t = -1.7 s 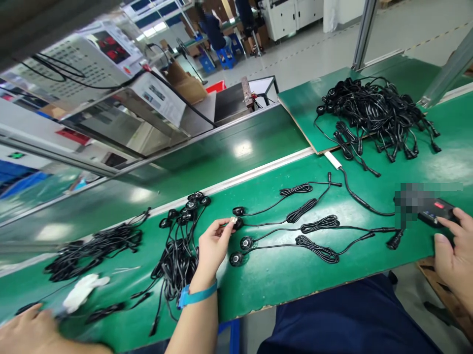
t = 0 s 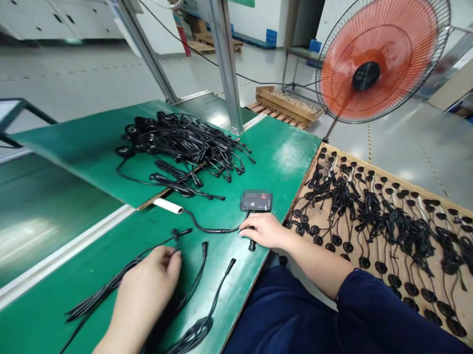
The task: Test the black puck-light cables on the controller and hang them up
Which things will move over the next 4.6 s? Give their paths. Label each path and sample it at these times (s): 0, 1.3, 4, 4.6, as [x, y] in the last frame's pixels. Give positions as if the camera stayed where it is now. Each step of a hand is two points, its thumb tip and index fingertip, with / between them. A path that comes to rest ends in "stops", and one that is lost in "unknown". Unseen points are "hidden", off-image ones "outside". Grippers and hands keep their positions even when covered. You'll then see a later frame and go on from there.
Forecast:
left hand: [182, 250]/[178, 256] [229, 247]/[233, 250] outside outside
right hand: [239, 234]/[241, 232] [242, 240]/[235, 240] unknown

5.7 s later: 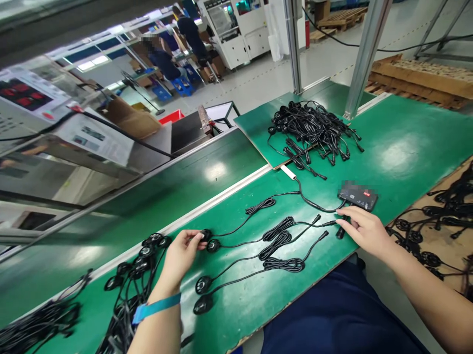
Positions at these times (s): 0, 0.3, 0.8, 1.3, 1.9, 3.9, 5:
small white test piece: [202, 235] [204, 236] [203, 234] [203, 234] [203, 234] [203, 234] [217, 226]
black puck-light cable: [260, 206] [260, 206] [260, 206] [260, 206] [255, 214] [286, 213] [286, 213]
black puck-light cable: [278, 229] [278, 229] [272, 233] [274, 231] hidden [267, 232] [267, 232]
left hand: [205, 233]/[201, 234] [207, 233]/[204, 236] [313, 230]/[310, 225] [324, 233]/[315, 239] [295, 202]/[296, 206] unknown
right hand: [342, 220]/[337, 213] [336, 223]/[334, 217] [336, 227]/[333, 221] [339, 224]/[341, 226] [337, 212]/[331, 210] [370, 214]/[372, 205] [368, 213]/[371, 202]

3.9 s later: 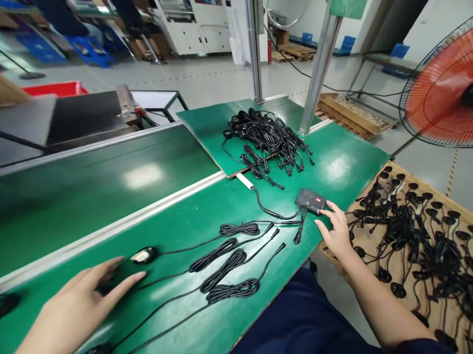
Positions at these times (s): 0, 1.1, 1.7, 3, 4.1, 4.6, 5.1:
small white test piece: [140, 257] [138, 257] [136, 260] [125, 251] stops
black controller box: [311, 202] [312, 203] [313, 202] [310, 196] [297, 200] [323, 204] [325, 202]
right hand: [318, 221]/[320, 212] [317, 220]/[319, 210] [320, 219]/[319, 210] [305, 206]/[312, 201] [296, 207]/[308, 201] [317, 206]/[318, 210] [313, 210]/[312, 211]

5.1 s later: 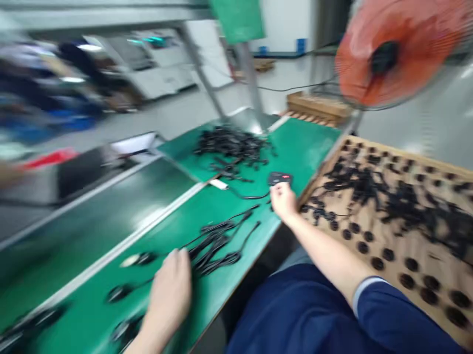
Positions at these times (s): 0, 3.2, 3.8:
black puck-light cable: [211, 252] hidden [284, 231]
black puck-light cable: [220, 263] hidden [291, 232]
right hand: [270, 188]/[272, 190] outside [332, 271]/[332, 277]

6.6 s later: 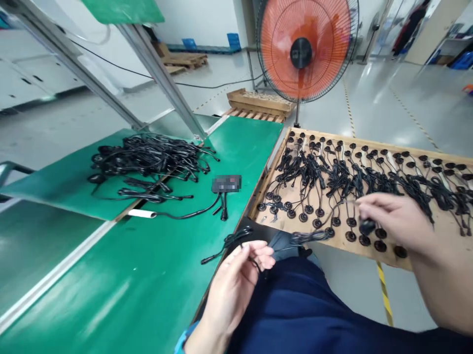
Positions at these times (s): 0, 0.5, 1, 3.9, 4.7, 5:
black puck-light cable: [312, 236] [401, 222] [468, 211] hidden hidden hidden

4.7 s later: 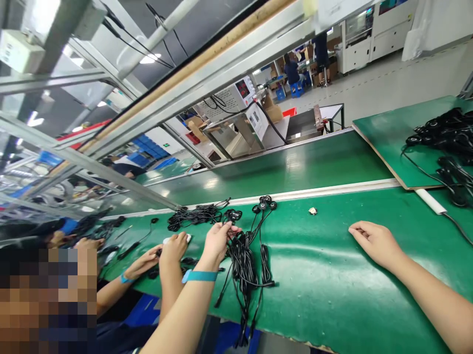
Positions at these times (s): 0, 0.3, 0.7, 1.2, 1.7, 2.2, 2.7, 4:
bunch of black puck-light cables: [241, 261] [212, 270] [313, 296] [357, 302] [414, 296] [389, 284] [390, 275] [390, 275]
black puck-light cable: hidden hidden hidden hidden hidden hidden [386, 244] [382, 225]
left hand: [234, 221]/[227, 227] [187, 225]/[171, 242] [247, 227]/[244, 244] [293, 236]/[295, 238] [339, 270]/[341, 269] [306, 255]/[301, 243] [309, 226]/[303, 221] [320, 237]/[312, 235]
right hand: [352, 231]/[350, 234] [357, 237]/[353, 241] [363, 255]/[338, 249] [362, 319]/[340, 297] [393, 272]/[405, 273] [390, 284]/[393, 274] [404, 261]/[400, 258] [396, 225]/[393, 222]

